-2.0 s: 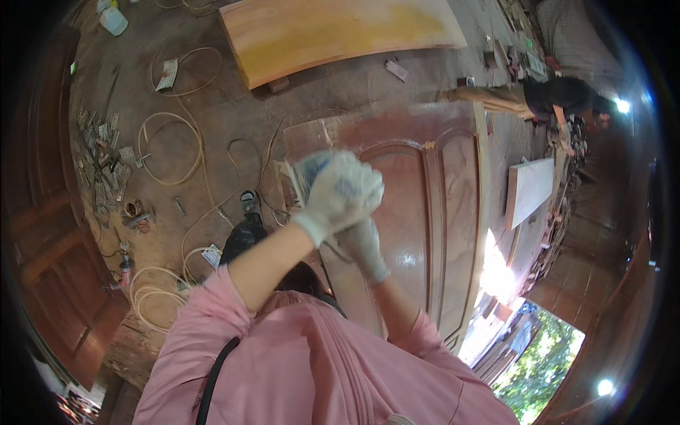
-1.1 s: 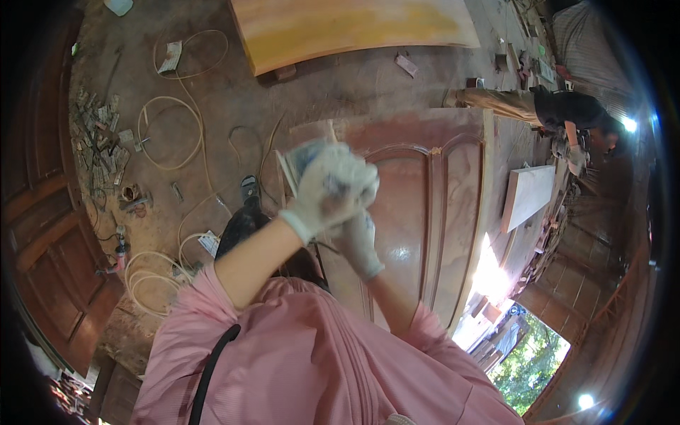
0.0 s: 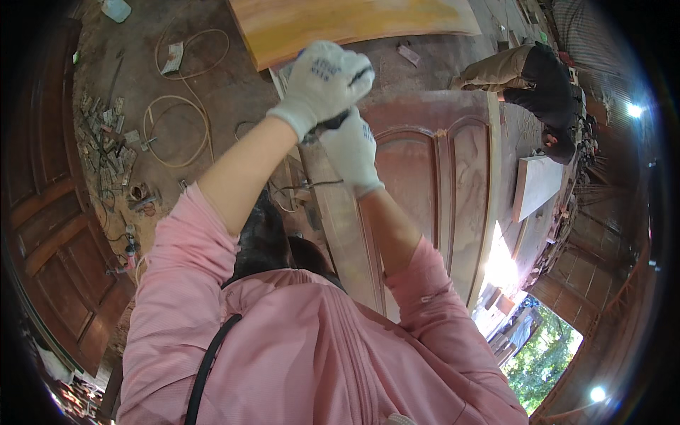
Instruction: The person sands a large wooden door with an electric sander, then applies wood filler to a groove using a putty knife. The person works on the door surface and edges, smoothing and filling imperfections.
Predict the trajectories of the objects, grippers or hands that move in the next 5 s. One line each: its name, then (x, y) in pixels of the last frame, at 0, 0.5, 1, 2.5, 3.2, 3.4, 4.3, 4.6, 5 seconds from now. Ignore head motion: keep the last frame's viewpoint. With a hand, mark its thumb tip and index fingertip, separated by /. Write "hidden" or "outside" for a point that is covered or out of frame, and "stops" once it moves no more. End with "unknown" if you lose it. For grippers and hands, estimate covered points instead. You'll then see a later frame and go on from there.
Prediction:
blue and black electric sander: (317, 112) (334, 102) (350, 90) (360, 162) (353, 131) (353, 152) (348, 172) (341, 172) (336, 189)
left hand: (369, 79)/(360, 74) (390, 66)/(381, 62) (407, 65)/(400, 60) (424, 157)/(415, 158) (413, 127)/(409, 126) (419, 143)/(415, 142) (413, 171)/(407, 169) (409, 173)/(400, 173) (407, 188)/(397, 188)
right hand: (318, 126)/(337, 117) (341, 115)/(359, 104) (353, 107)/(372, 99) (370, 200)/(376, 194) (365, 174)/(372, 171) (367, 188)/(374, 186) (361, 212)/(364, 210) (358, 217)/(362, 212) (355, 228)/(359, 211)

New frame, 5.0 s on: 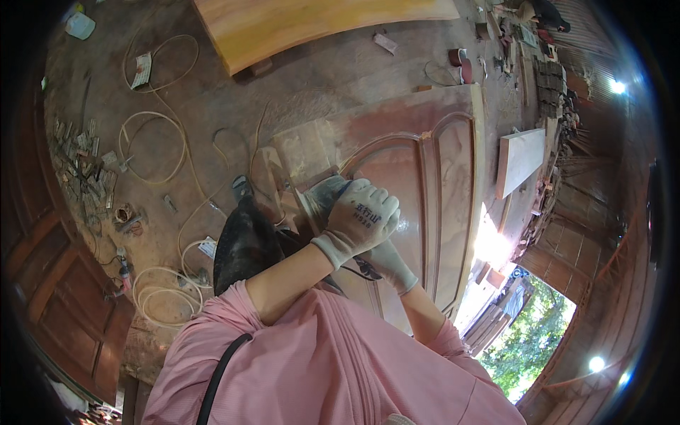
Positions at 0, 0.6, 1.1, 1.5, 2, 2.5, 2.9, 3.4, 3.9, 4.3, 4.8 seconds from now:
blue and black electric sander: (326, 206) (320, 166) (320, 181) (305, 171) (305, 181) (319, 117) (332, 220) (356, 236) (349, 199) (342, 260) (349, 256)
black power cord: (353, 271) (353, 271) (353, 271) (353, 271) (353, 271) (353, 271) (353, 271) (353, 271) (320, 268) (346, 311) (346, 311)
left hand: (397, 204)/(387, 206) (393, 160)/(382, 163) (394, 174)/(383, 177) (378, 152)/(365, 155) (375, 172)/(367, 172) (372, 75)/(361, 72) (393, 228)/(387, 223) (359, 252)/(361, 236) (296, 261)/(290, 240) (376, 285)/(382, 270) (388, 283)/(383, 279)
right hand: (347, 241)/(349, 221) (345, 217)/(346, 206) (346, 215)/(348, 199) (332, 204)/(340, 200) (332, 216)/(338, 209) (325, 130)/(330, 119) (340, 247)/(348, 228) (338, 253)/(342, 237) (347, 227)/(348, 215) (351, 286)/(354, 275) (355, 279)/(363, 260)

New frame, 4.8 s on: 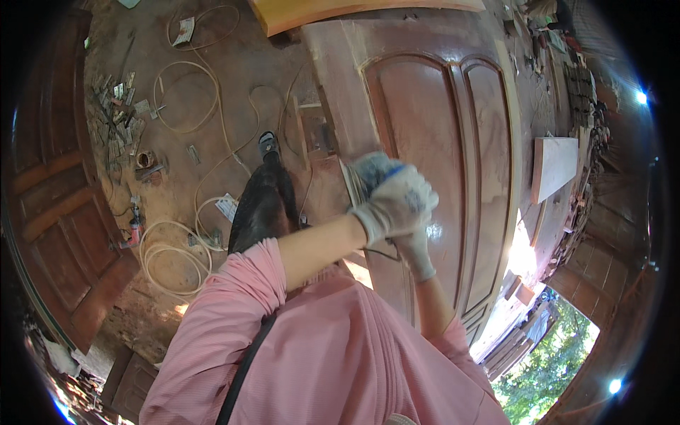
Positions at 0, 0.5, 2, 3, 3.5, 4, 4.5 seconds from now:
blue and black electric sander: (376, 185) (349, 61) (344, 88) (375, 256) (336, 104) (352, 196) (379, 206)
left hand: (423, 214)/(417, 208) (404, 29)/(396, 29) (389, 64)/(382, 59) (417, 281)/(413, 276) (378, 66)/(368, 60) (406, 209)/(403, 199) (428, 233)/(424, 227)
right hand: (383, 224)/(393, 200) (353, 61)/(368, 53) (342, 92)/(360, 80) (371, 283)/(381, 263) (330, 105)/(348, 81) (359, 233)/(366, 207) (382, 247)/(386, 228)

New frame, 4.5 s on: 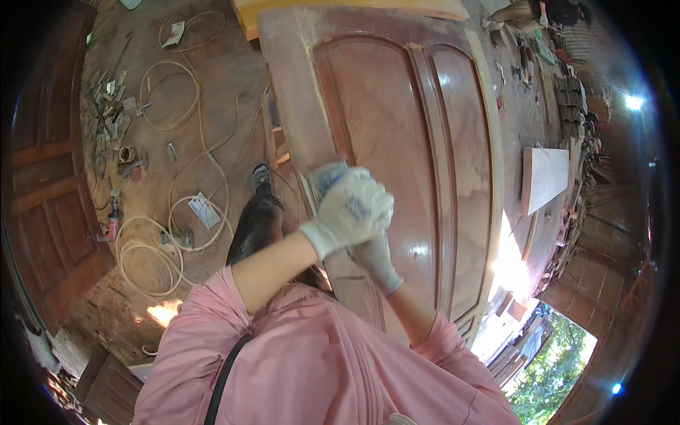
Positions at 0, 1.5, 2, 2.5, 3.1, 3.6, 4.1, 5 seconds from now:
blue and black electric sander: (331, 189) (289, 124) (274, 22) (309, 190) (295, 90) (302, 88) (296, 73) (324, 142)
left hand: (385, 216)/(380, 209) (332, 87)/(328, 81) outside (358, 208)/(357, 198) (339, 54)/(336, 52) (362, 74)/(360, 71) (356, 50)/(352, 50) (385, 150)/(381, 145)
right hand: (339, 238)/(344, 219) (291, 132)/(305, 110) (269, 27)/(289, 16) (316, 236)/(321, 216) (299, 98)/(315, 76) (321, 118)/(329, 100) (318, 99)/(327, 86) (340, 188)/(348, 167)

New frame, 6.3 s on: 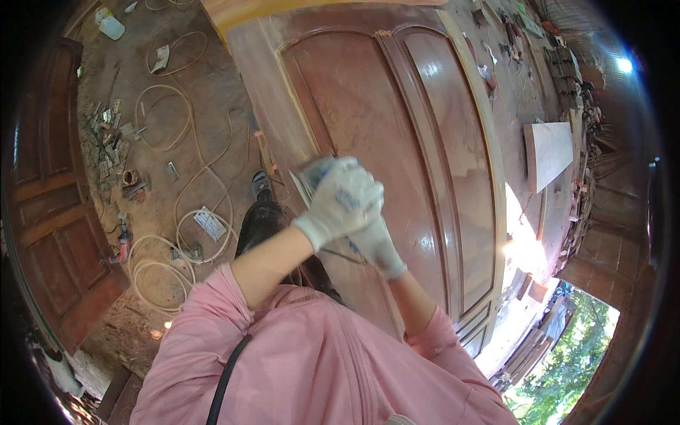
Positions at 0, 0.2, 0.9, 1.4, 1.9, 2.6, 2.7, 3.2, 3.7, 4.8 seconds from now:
blue and black electric sander: (319, 186) (343, 251) (257, 91) (293, 193) (348, 278) (280, 165) (295, 195) (341, 280) (275, 134) (331, 235)
left hand: (377, 205)/(375, 195) (383, 287)/(381, 277) (280, 52)/(278, 48) (342, 194)/(342, 186) (386, 311)/(382, 306) (318, 135)/(314, 131) (339, 188)/(334, 183) (380, 306)/(377, 303) (317, 95)/(312, 93) (380, 257)/(372, 252)
right hand: (340, 229)/(344, 208) (349, 293)/(352, 275) (249, 92)/(264, 73) (314, 224)/(317, 200) (356, 309)/(358, 291) (283, 172)/(300, 141) (302, 217)/(314, 187) (344, 303)/(349, 286) (277, 140)/(294, 124) (339, 271)/(344, 246)

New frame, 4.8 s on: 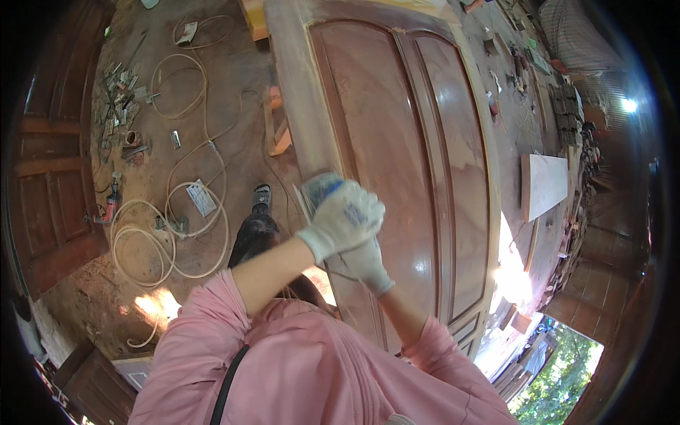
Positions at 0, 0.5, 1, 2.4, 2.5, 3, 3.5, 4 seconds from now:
blue and black electric sander: (327, 200) (314, 85) (355, 268) (338, 208) (360, 245) (377, 262) (366, 247) (357, 239)
black power cord: (340, 274) (340, 274) (340, 274) (340, 274) (340, 274) (351, 297) (311, 276) (330, 297)
left hand: (376, 221)/(369, 215) (352, 49)/(346, 49) (394, 297)/(388, 293) (381, 216)/(381, 197) (361, 252)/(350, 229) (335, 289)/(342, 270) (235, 264)/(236, 257) (215, 401)/(207, 395)
right hand: (329, 244)/(338, 219) (307, 83)/(318, 73) (355, 298)/(362, 279) (349, 233)/(357, 211) (358, 264)/(368, 244) (375, 282)/(382, 271) (365, 267)/(373, 254) (355, 261)/(363, 246)

